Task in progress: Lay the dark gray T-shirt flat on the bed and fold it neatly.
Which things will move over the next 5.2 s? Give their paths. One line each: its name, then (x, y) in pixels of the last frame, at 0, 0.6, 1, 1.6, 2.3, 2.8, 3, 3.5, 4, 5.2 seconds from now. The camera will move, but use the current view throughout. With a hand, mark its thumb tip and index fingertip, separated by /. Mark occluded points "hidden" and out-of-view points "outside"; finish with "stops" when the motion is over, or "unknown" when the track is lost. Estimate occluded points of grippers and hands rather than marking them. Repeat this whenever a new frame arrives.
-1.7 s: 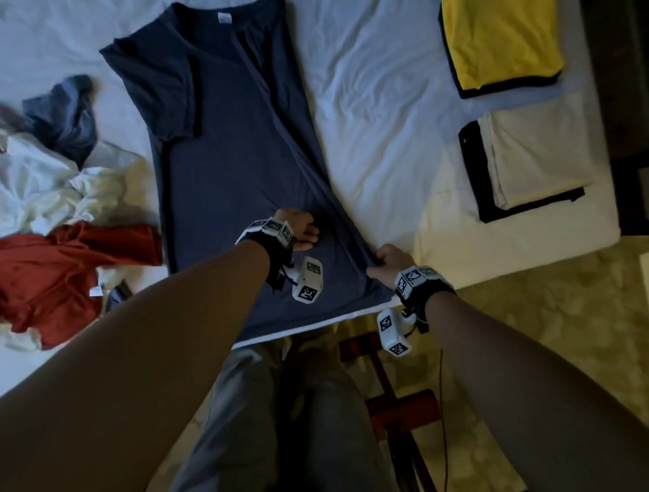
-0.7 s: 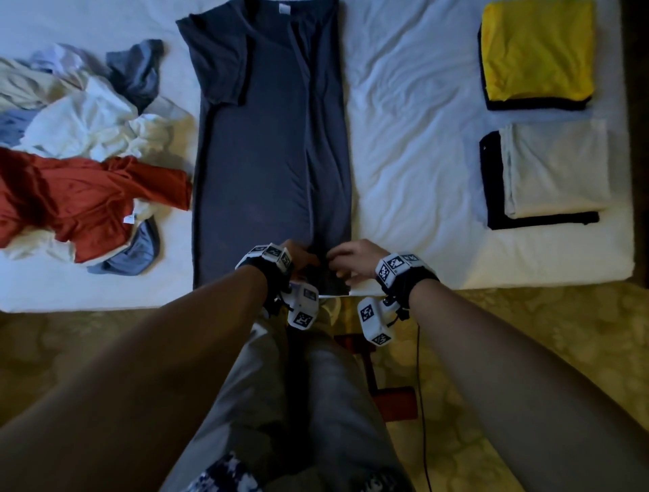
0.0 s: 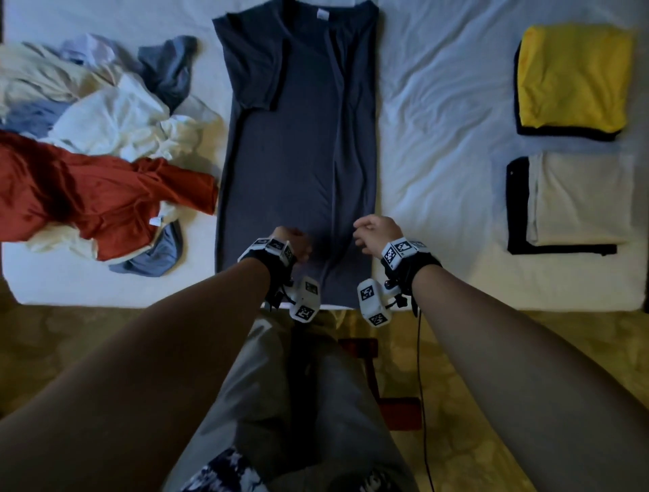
dark gray T-shirt: (301, 152) (301, 152) (297, 151) (304, 146) (324, 157) (324, 148) (322, 143) (321, 147) (313, 142) (313, 164)
left hand: (308, 241)/(310, 247) (243, 96)/(241, 108) (233, 39)/(227, 51) (268, 18)/(271, 16) (266, 43)/(271, 34) (291, 17)/(297, 12) (287, 4)/(289, 4) (273, 21)/(265, 8) (259, 138)/(260, 142) (271, 266)/(280, 267)
right hand: (355, 232)/(351, 228) (303, 122)/(297, 117) (281, 79)/(277, 74) (257, 45)/(265, 44) (321, 55)/(325, 59) (320, 44)/(322, 44) (323, 38)/(321, 45) (316, 49)/(329, 54) (300, 144)/(294, 145) (297, 256)/(293, 256)

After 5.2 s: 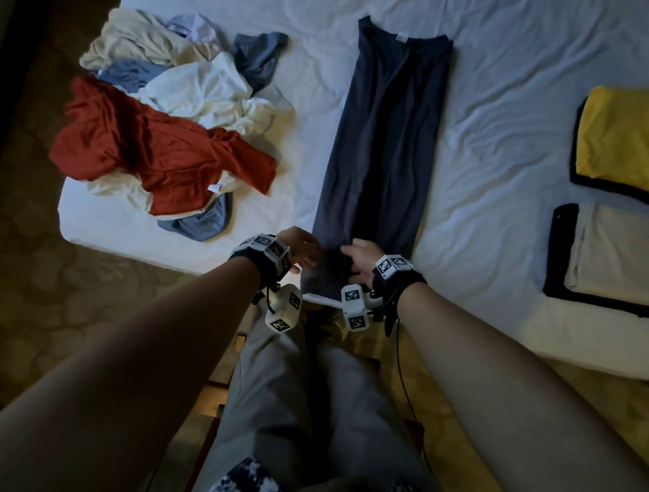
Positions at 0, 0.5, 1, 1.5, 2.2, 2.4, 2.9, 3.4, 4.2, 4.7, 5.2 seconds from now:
dark gray T-shirt: (377, 162) (381, 165) (383, 161) (381, 166) (395, 157) (400, 139) (394, 123) (391, 119) (388, 137) (388, 158) (403, 117)
left hand: (314, 251)/(321, 254) (315, 270)/(308, 269) (328, 283)/(319, 288) (323, 300)/(313, 293) (343, 265)/(343, 250) (354, 216)/(355, 215) (366, 129)/(374, 133) (341, 135)/(334, 136) (324, 214)/(324, 223) (317, 224)/(327, 210) (341, 133)/(344, 130)
right hand: (340, 248)/(334, 248) (360, 274)/(357, 275) (380, 292)/(382, 302) (385, 316)/(384, 313) (395, 275)/(393, 261) (411, 234)/(405, 229) (422, 150)/(402, 148) (441, 150)/(436, 149) (415, 228)/(410, 231) (423, 245)/(430, 231) (449, 170)/(452, 164)

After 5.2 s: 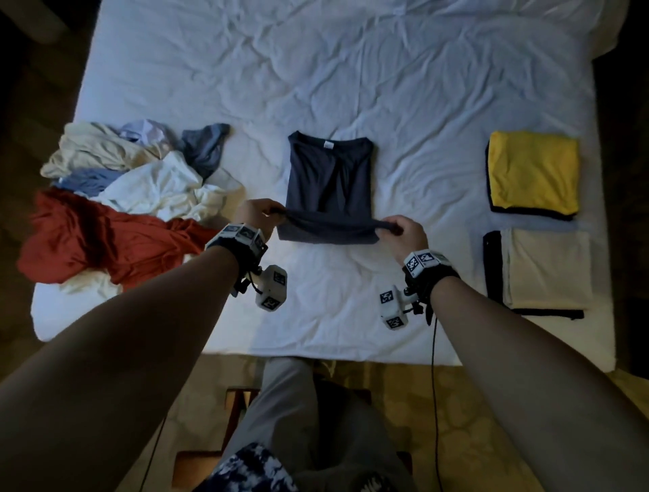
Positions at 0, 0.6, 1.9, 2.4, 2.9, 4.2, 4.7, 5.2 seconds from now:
dark gray T-shirt: (331, 195) (332, 181) (401, 173) (547, 166) (593, 172) (527, 171) stops
left hand: (281, 215)/(284, 211) (293, 134)/(289, 135) (370, 135)/(367, 127) (540, 122)/(548, 111) (599, 135)/(603, 127) (567, 120)/(575, 120) (583, 108)/(575, 115) (423, 125)/(418, 131)
right hand: (378, 231)/(380, 224) (374, 141)/(377, 148) (466, 178)/(468, 176) (647, 177)/outside outside (598, 152)/(598, 147) (606, 137)/(609, 133) (492, 130)/(477, 130)

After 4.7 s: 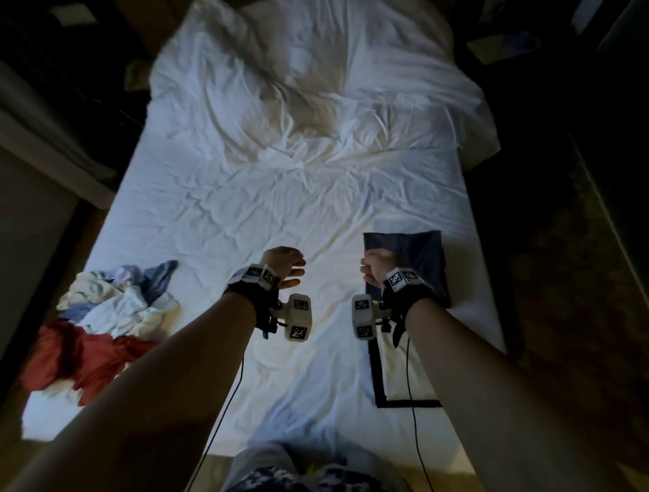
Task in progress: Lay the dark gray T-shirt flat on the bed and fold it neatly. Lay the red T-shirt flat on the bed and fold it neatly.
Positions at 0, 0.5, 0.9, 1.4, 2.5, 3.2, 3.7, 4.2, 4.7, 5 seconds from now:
red T-shirt: (79, 360) (79, 360) (79, 360) (79, 360) (79, 354) (72, 348) (29, 289) (10, 243) (3, 277) (58, 250)
left hand: (302, 254)/(304, 257) (159, 290)/(167, 291) (31, 339)/(41, 339) (13, 370)/(25, 368) (80, 353)/(87, 333) (50, 321)/(52, 318) outside outside outside outside
right hand: (365, 259)/(359, 257) (233, 278)/(230, 277) (98, 310)/(91, 313) (63, 333)/(59, 339) (88, 334)/(86, 340) (64, 316)/(62, 314) outside outside outside outside

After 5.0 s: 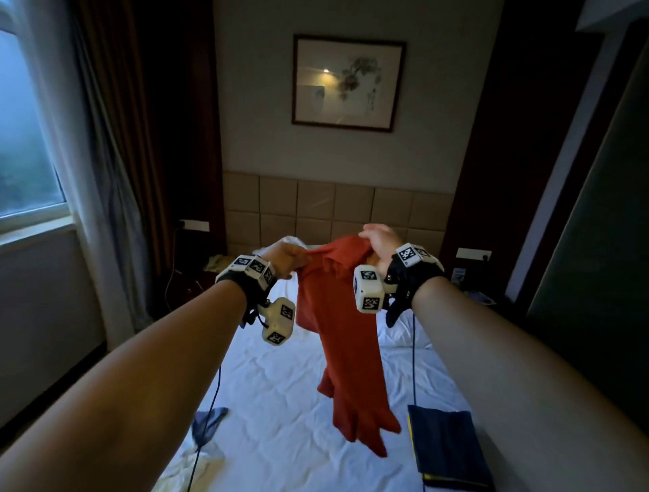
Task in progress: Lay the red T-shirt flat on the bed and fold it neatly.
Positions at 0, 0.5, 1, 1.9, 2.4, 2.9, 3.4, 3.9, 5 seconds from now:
red T-shirt: (343, 330) (326, 338) (337, 331) (285, 331) (277, 307) (237, 302) (220, 295) (212, 297) (247, 325)
left hand: (308, 255)/(313, 258) (333, 240)/(322, 247) (346, 272)/(336, 248) (249, 239)/(251, 240) (268, 284)/(265, 285) (241, 226)/(245, 231) (230, 208)/(233, 208) (207, 204)/(219, 205) (253, 221)/(260, 215)
right hand: (359, 237)/(360, 229) (382, 243)/(376, 229) (346, 238)/(339, 213) (303, 255)/(306, 274) (295, 215)/(287, 205) (285, 231)/(289, 231) (230, 249)/(230, 248) (229, 264)/(237, 265) (255, 216)/(258, 229)

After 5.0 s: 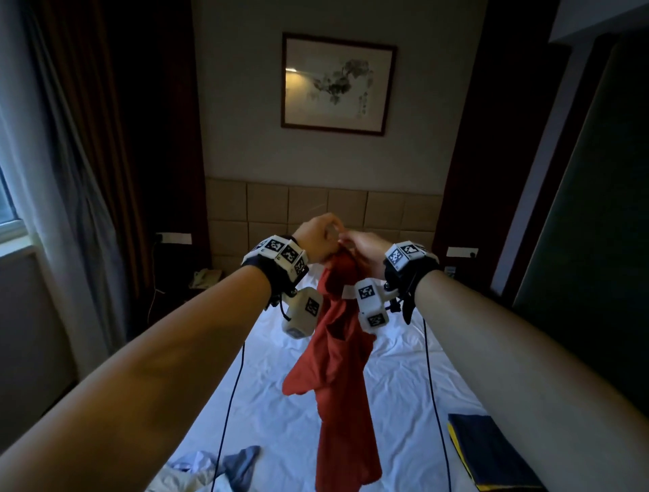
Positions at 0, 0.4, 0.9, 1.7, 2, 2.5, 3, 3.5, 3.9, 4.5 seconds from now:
red T-shirt: (340, 365) (334, 361) (340, 349) (357, 363) (382, 377) (411, 410) outside (373, 479) (348, 467) outside
left hand: (335, 242)/(342, 234) (338, 260)/(328, 262) (298, 236)/(297, 241) (307, 239)/(313, 236) (333, 249)/(336, 242) (325, 281)/(321, 287) (343, 352)/(330, 362) (320, 359)/(314, 363) (310, 376)/(310, 377) (310, 461)/(310, 470)
right hand: (335, 236)/(336, 251) (346, 268)/(335, 255) (385, 282)/(383, 277) (419, 264)/(404, 267) (431, 269)/(425, 266) (460, 291)/(458, 299) (482, 359)/(498, 382) (403, 361)/(404, 369) (373, 376)/(376, 384) (378, 447)/(372, 451)

